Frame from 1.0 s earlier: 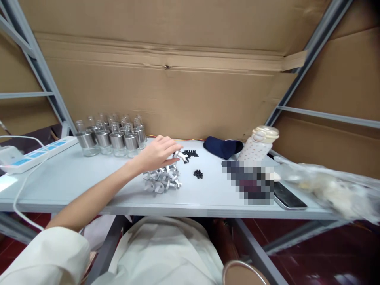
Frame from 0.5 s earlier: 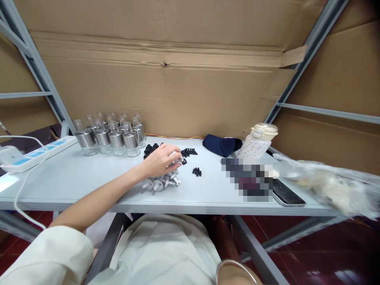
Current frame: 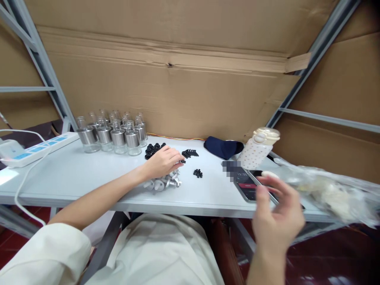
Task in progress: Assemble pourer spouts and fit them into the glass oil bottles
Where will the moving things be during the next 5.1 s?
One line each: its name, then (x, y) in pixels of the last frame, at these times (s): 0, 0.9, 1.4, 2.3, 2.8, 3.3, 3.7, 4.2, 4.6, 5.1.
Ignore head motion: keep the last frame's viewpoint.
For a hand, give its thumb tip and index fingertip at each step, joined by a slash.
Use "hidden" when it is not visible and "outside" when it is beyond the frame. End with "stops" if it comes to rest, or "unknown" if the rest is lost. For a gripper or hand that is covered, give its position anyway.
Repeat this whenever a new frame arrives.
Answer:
silver pourer spout: (178, 161) hidden hidden (176, 159) (176, 166) (179, 169) (178, 174) (180, 177) (184, 219) (176, 145)
black round stopper: hidden hidden hidden hidden hidden hidden (173, 177) (174, 181) (176, 220) hidden
thin black tube: (183, 162) hidden hidden (179, 158) (180, 159) (183, 163) (185, 167) (188, 172) (222, 173) (201, 146)
left hand: (181, 163)/(181, 161) (176, 160)/(182, 162) (177, 160)/(180, 161) (181, 160)/(179, 161) (185, 162)/(176, 172) (187, 159)/(181, 170) (192, 162)/(183, 174) (194, 166)/(184, 180) (203, 203)/(187, 214) (179, 135)/(177, 143)
right hand: (258, 193)/(262, 184) (309, 205)/(291, 197) unknown

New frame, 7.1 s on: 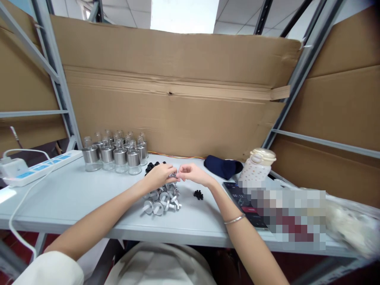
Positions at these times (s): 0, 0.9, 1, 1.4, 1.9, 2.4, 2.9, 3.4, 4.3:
silver pourer spout: (173, 174) (177, 174) (176, 174) (179, 175) (178, 174) (172, 173) (169, 164) stops
small black spout cap: hidden hidden hidden hidden hidden (188, 167) (189, 170) (192, 177) (198, 189)
left hand: (179, 180)/(172, 177) (181, 177)/(176, 176) (181, 177)/(176, 176) (182, 179)/(177, 177) (182, 175)/(179, 177) (179, 166)/(175, 174) (172, 157)/(170, 164) (171, 156)/(169, 163) (173, 159)/(171, 165)
right hand: (175, 175)/(182, 179) (180, 176)/(186, 183) (180, 176)/(187, 184) (180, 173)/(187, 182) (181, 172)/(188, 179) (187, 167)/(189, 171) (188, 167)/(193, 172) (191, 181)/(192, 182) (200, 189)/(197, 190)

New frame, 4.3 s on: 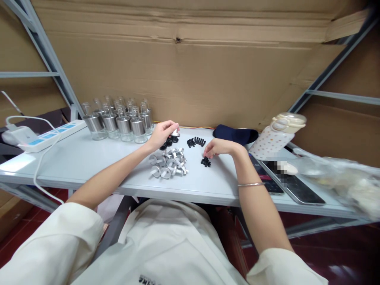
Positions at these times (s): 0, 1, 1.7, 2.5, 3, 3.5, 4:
silver pourer spout: (175, 133) (176, 134) (178, 136) (183, 138) (190, 133) (191, 138) (186, 139)
black round stopper: (174, 139) (174, 140) (176, 141) (182, 140) (186, 138) (185, 137) (181, 139)
left hand: (180, 124)/(177, 132) (181, 126)/(178, 134) (183, 129)/(179, 135) (191, 140)/(182, 141) (187, 146)/(182, 139) (183, 140)/(183, 138) (180, 139)/(176, 142)
right hand: (208, 157)/(205, 158) (206, 158)/(201, 159) (206, 156)/(199, 160) (180, 147)/(184, 145) (187, 134)/(191, 136) (189, 133)/(189, 143) (185, 142)/(187, 145)

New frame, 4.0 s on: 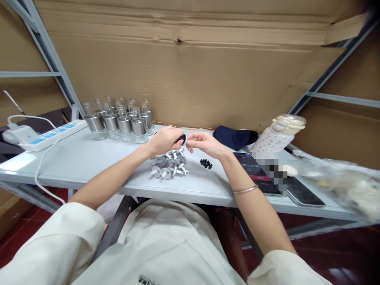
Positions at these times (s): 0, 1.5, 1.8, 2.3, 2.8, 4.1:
silver pourer spout: (186, 139) (183, 127) (188, 133) (188, 138) (188, 149) hidden
black round stopper: (182, 139) (177, 125) (166, 126) (166, 137) hidden hidden
left hand: (181, 139)/(177, 142) (173, 123)/(176, 122) (164, 127)/(168, 125) (164, 137)/(169, 136) (177, 144)/(181, 139) (174, 148)/(180, 140)
right hand: (186, 143)/(188, 146) (184, 129)/(186, 133) (189, 133)/(188, 135) (189, 139)/(188, 141) (191, 150)/(195, 151) (187, 158)/(185, 151)

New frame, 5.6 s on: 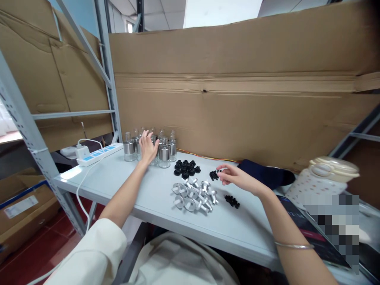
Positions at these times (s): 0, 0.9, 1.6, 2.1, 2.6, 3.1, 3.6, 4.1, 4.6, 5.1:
silver pourer spout: hidden (207, 207) (208, 204) (221, 209) (223, 215) (218, 203) (218, 204) (219, 204) (220, 204) (221, 207)
small black spout cap: hidden hidden hidden hidden hidden hidden (241, 214) (245, 225) (240, 220) (232, 196)
left hand: (158, 139)/(154, 132) (199, 182)/(209, 184) (201, 194)/(208, 193) (223, 217)/(225, 206) (231, 232)/(230, 210) (222, 217)/(217, 205) (222, 217)/(218, 205) (222, 217)/(219, 205) (224, 218)/(220, 207) (226, 223)/(220, 194)
right hand: (217, 173)/(217, 172) (210, 214)/(211, 209) (213, 211)/(210, 210) (228, 208)/(226, 204) (228, 208)/(225, 203) (248, 207)/(242, 204) (251, 213)/(241, 210) (249, 224)/(245, 223) (239, 216)/(237, 219) (237, 202)/(235, 196)

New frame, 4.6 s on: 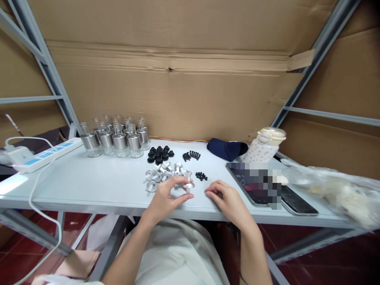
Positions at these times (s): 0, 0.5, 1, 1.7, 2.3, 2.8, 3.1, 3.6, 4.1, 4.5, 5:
silver pourer spout: (189, 182) (190, 185) (191, 185) (191, 186) (191, 185) (189, 182) (189, 182) (197, 177) (193, 177) (194, 176) (195, 179)
small black spout cap: (207, 192) (199, 173) (196, 175) (197, 177) (196, 176) (193, 172) (194, 172) (203, 168) (200, 169) stops
black round stopper: hidden hidden hidden hidden hidden hidden hidden hidden hidden (161, 149) (168, 187)
left hand: (191, 194)/(189, 185) (194, 198)/(188, 174) (195, 200)/(192, 172) (191, 195)/(193, 174) (193, 196)/(193, 174) (192, 195)/(189, 171) (192, 194)/(188, 170) (186, 188)/(184, 168) (159, 149)/(165, 145) (161, 152)/(160, 152) (162, 177)/(165, 181)
right hand: (206, 189)/(204, 192) (202, 177)/(200, 173) (201, 179)/(193, 174) (185, 191)/(198, 176) (187, 191)/(198, 178) (190, 191)/(197, 182) (192, 187)/(190, 184) (198, 184)/(195, 180) (196, 185)/(193, 180) stops

